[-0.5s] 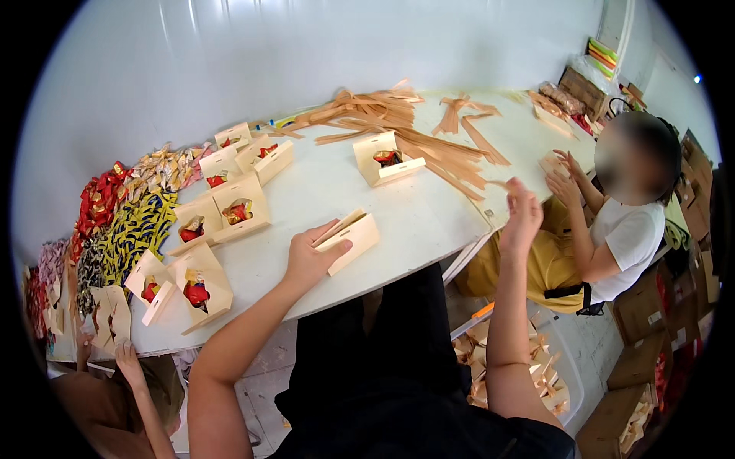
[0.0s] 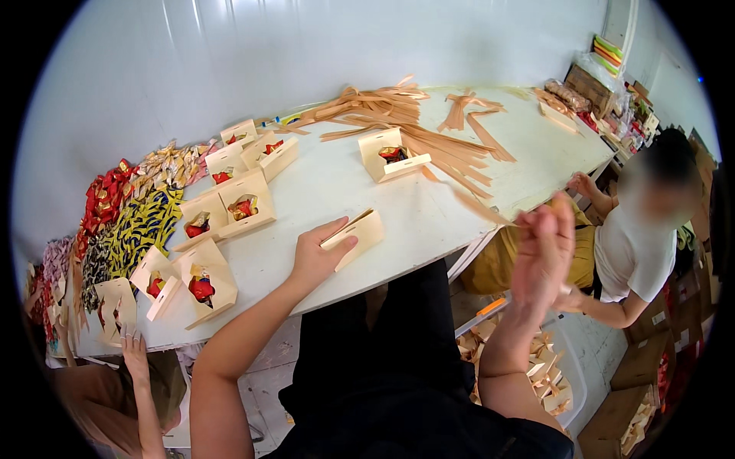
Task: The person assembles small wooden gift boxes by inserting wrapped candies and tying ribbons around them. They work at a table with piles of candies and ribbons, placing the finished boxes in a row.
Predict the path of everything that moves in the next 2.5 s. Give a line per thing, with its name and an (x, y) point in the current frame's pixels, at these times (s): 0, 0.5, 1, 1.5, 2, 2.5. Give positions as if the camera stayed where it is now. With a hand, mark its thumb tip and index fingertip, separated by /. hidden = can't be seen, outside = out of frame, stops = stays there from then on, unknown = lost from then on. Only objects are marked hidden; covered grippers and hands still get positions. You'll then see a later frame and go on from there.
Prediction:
small folded cream gift box: (356, 238) (361, 229) (437, 194) (433, 194) (366, 237) (365, 235)
long peach ribbon: (473, 204) (467, 255) (419, 297) (531, 399) (424, 333) (387, 309)
left hand: (354, 240)/(347, 221) (360, 235)/(351, 211) (437, 196)/(429, 179) (432, 198)/(423, 183) (365, 244)/(357, 223) (365, 247)/(360, 226)
right hand: (551, 219)/(555, 193) (534, 242)/(530, 233) (451, 399)/(456, 385) (649, 386)/(647, 385) (385, 248)/(388, 256) (368, 235)/(370, 248)

